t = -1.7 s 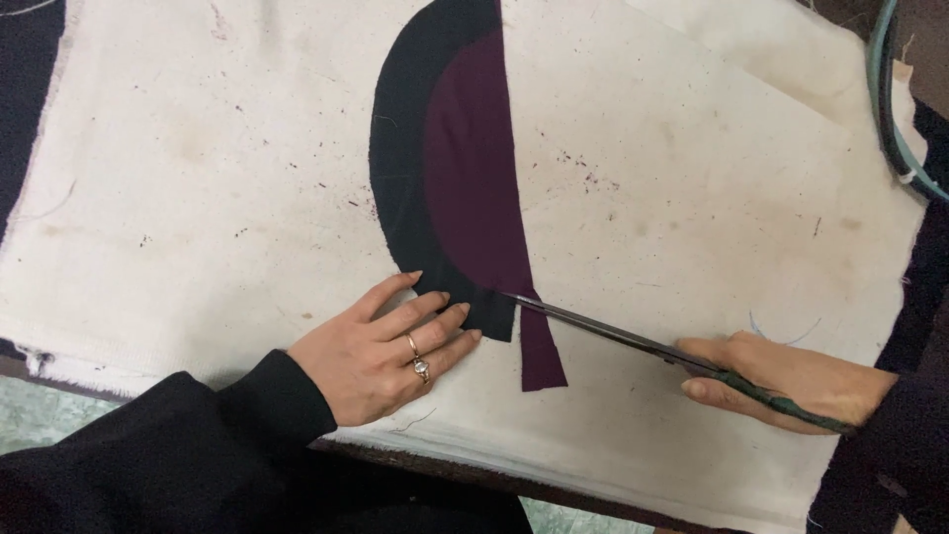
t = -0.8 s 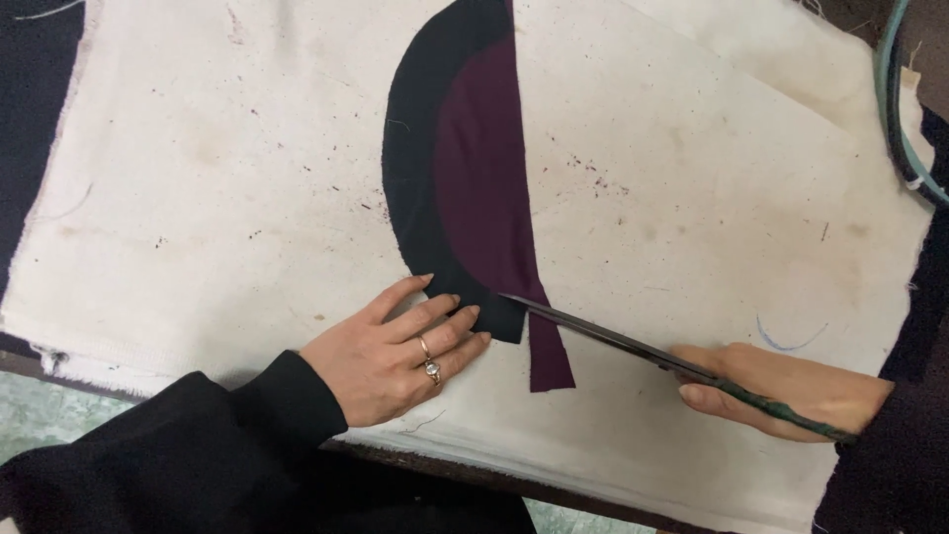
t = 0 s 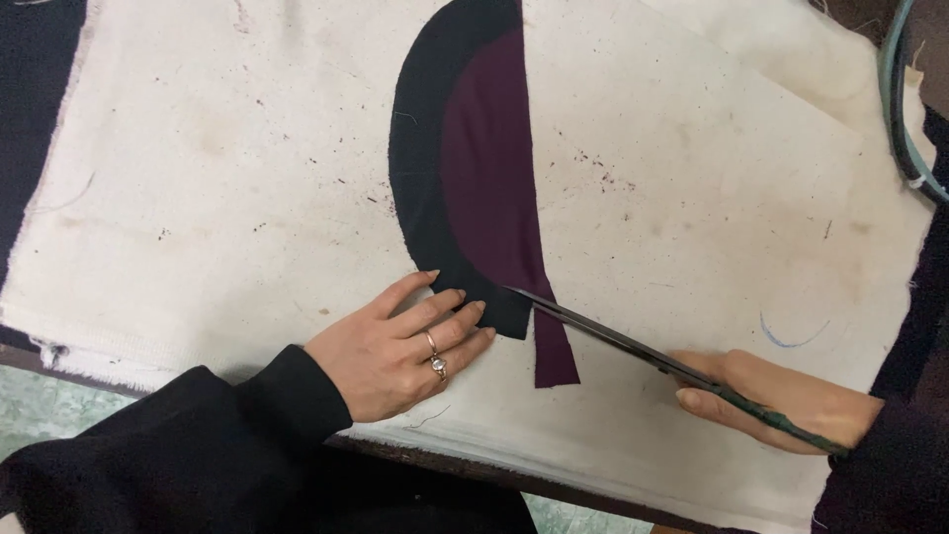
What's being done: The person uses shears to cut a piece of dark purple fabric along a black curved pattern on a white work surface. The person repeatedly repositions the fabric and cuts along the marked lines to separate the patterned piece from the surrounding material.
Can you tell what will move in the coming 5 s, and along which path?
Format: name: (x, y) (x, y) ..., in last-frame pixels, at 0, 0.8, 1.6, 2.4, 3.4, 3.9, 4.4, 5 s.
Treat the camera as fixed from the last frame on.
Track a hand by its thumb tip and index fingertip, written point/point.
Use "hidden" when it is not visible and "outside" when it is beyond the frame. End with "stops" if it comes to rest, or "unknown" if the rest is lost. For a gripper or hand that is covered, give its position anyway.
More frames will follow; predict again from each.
large shears with green handles: (675, 368) (665, 373) (650, 381) (643, 403) (614, 409) (608, 418) (586, 417) (575, 429)
curved black fabric strip with purple backing: (417, 187) (416, 182) (415, 180) (415, 172) (411, 167) (408, 163) (407, 159) (407, 155)
left hand: (460, 364)/(494, 331) (459, 367)/(493, 331) (460, 369)/(489, 333) (459, 364)/(486, 332) (413, 340)/(449, 305) (413, 344)/(446, 305) stops
right hand: (676, 395)/(670, 407) (663, 399)/(648, 405) (644, 406)/(671, 424) (644, 433)/(608, 415) (604, 429)/(571, 408) (596, 440)/(587, 440) (574, 433)/(557, 437) (559, 445)/(558, 473)

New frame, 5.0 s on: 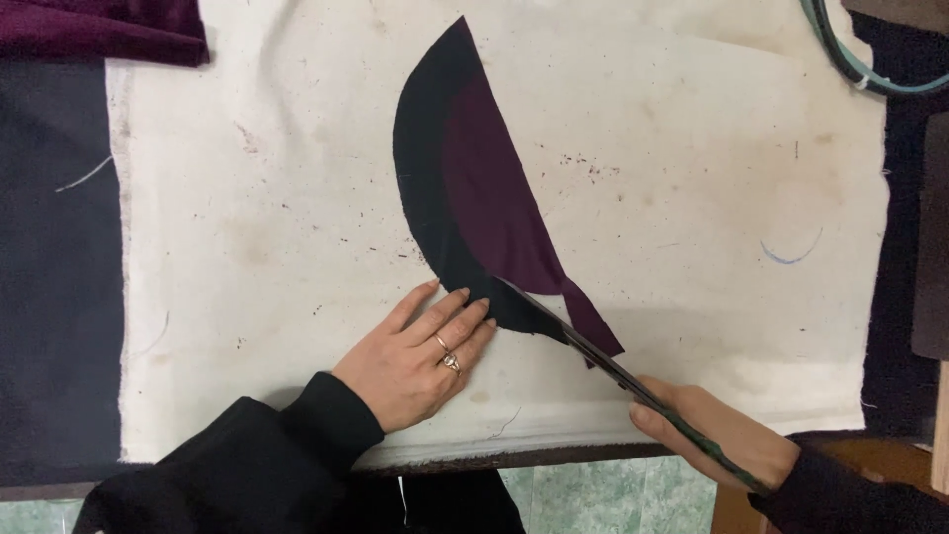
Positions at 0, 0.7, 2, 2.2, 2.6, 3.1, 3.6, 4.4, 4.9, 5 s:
large shears with green handles: (635, 389) (606, 392) (574, 408) (557, 400) (540, 396) (524, 387) (518, 387) (502, 368) (484, 343) (482, 343)
left hand: (477, 364)/(495, 324) (479, 368)/(498, 327) (422, 302)/(440, 266) (421, 301)/(440, 264) (420, 300)/(438, 263) (419, 298)/(434, 260) (418, 302)/(433, 259) (400, 208)/(425, 178) (400, 200)/(422, 168) (398, 201)/(421, 168)
right hand: (626, 406)/(632, 430) (600, 410)/(612, 433) (557, 424)/(540, 439) (541, 409)/(530, 423) (525, 407)/(540, 444) (507, 393)/(509, 429) (499, 396)/(523, 438) (484, 377)/(495, 419) (463, 347)/(470, 394) (461, 349)/(477, 397)

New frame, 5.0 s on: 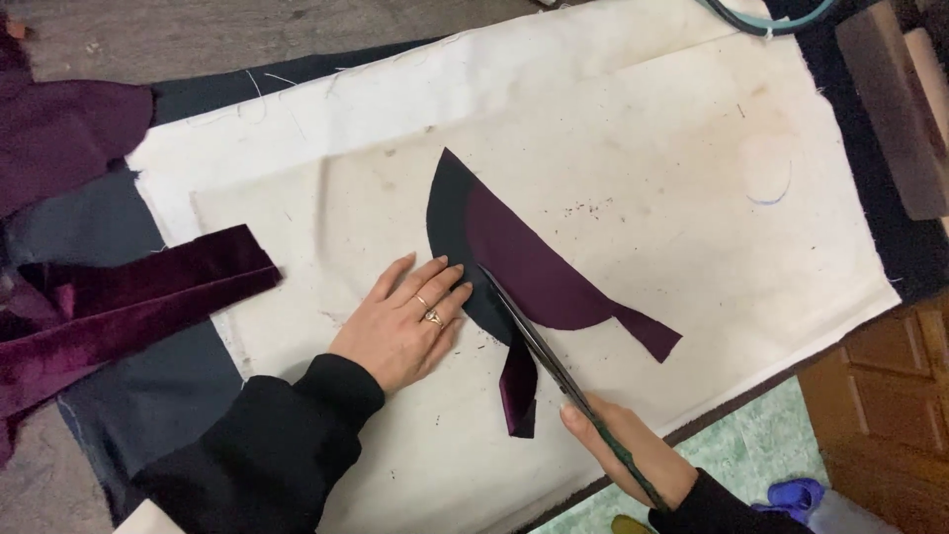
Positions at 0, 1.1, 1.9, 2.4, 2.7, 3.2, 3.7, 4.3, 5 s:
large shears with green handles: (572, 392) (554, 397) (535, 394) (520, 388) (503, 379) (493, 374) (474, 359) (459, 347) (455, 348)
curved black fabric strip with purple backing: (486, 307) (483, 313) (484, 318) (477, 316) (469, 310) (462, 308) (451, 310) (438, 311) (442, 302)
left hand: (465, 317)/(470, 284) (466, 323)/(469, 284) (447, 237)/(457, 202) (450, 237)/(456, 200) (450, 237)/(456, 198) (449, 235)/(455, 197) (447, 230)/(456, 198) (444, 225)/(455, 195) (438, 232)/(458, 198)
right hand: (560, 405)/(589, 435) (545, 414)/(511, 398) (512, 392)/(487, 400) (498, 391)/(479, 380) (482, 372)/(475, 376) (471, 370)/(461, 371) (456, 347)/(458, 369) (447, 336)/(440, 404) (442, 340)/(425, 391)

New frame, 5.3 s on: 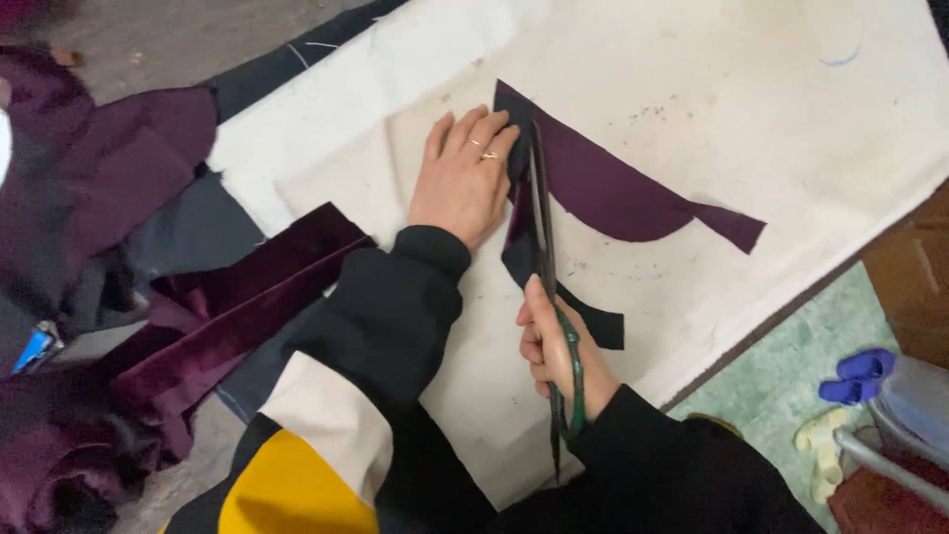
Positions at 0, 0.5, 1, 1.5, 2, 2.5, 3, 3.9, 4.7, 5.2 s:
large shears with green handles: (547, 282) (545, 277) (533, 271) (532, 269) (528, 264) (524, 259) (523, 253) (669, 149) stops
right hand: (532, 271)/(520, 322) (526, 275)/(520, 328) (519, 267)/(506, 325) (519, 260)/(511, 324) (514, 256)/(515, 320) (509, 245)/(505, 309) (511, 239)/(502, 305) (669, 144)/(704, 189) (657, 154)/(694, 181) (662, 162)/(700, 176)

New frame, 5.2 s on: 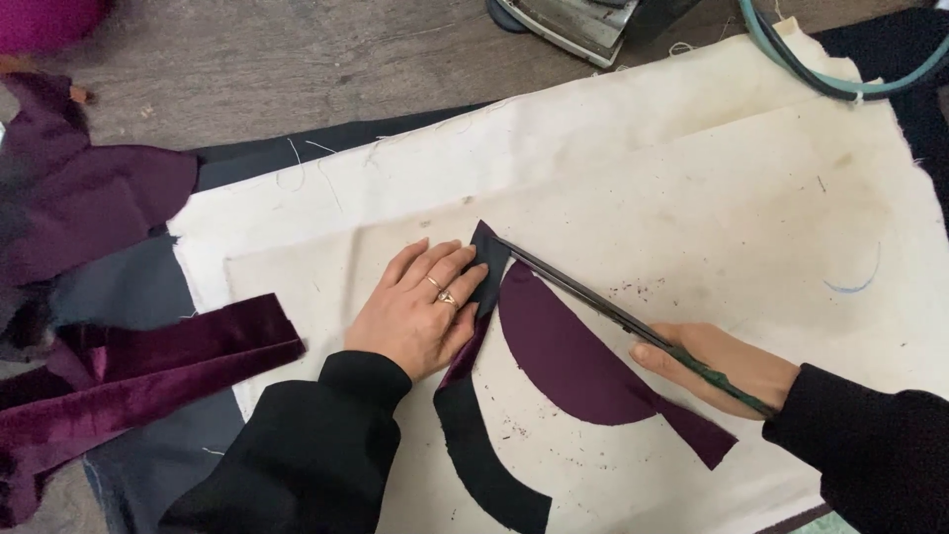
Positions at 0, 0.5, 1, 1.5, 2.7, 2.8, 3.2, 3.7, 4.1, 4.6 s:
large shears with green handles: (638, 329) (628, 321) (648, 325) (661, 335) (624, 322) (624, 323) (634, 311) (662, 325) (655, 318) (623, 323)
right hand: (632, 347)/(671, 372) (626, 341)/(662, 362) (650, 350)/(682, 369) (665, 357)/(696, 380) (619, 336)/(655, 360) (617, 340)/(652, 364) (632, 331)/(672, 359) (663, 349)/(689, 372) (653, 342)/(692, 362) (619, 340)/(655, 366)

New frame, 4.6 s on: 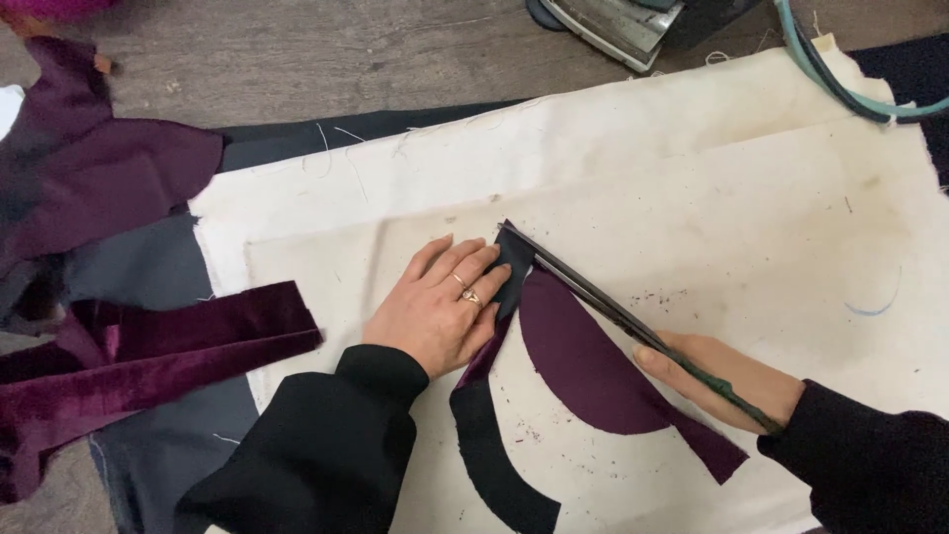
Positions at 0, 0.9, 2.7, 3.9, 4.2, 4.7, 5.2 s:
large shears with green handles: (644, 332) (708, 335) hidden (668, 335) (668, 330) (685, 231) (627, 216)
curved black fabric strip with purple backing: (470, 396) (470, 397) (491, 370) (491, 370) (491, 370) outside outside
half-moon piece of purple fabric: (587, 368) (587, 368) (571, 405) outside outside stops
left hand: (501, 306)/(508, 269) (501, 302)/(511, 267) (538, 407)/(533, 405) unknown
right hand: (640, 349)/(673, 378) (693, 360)/(716, 354) unknown

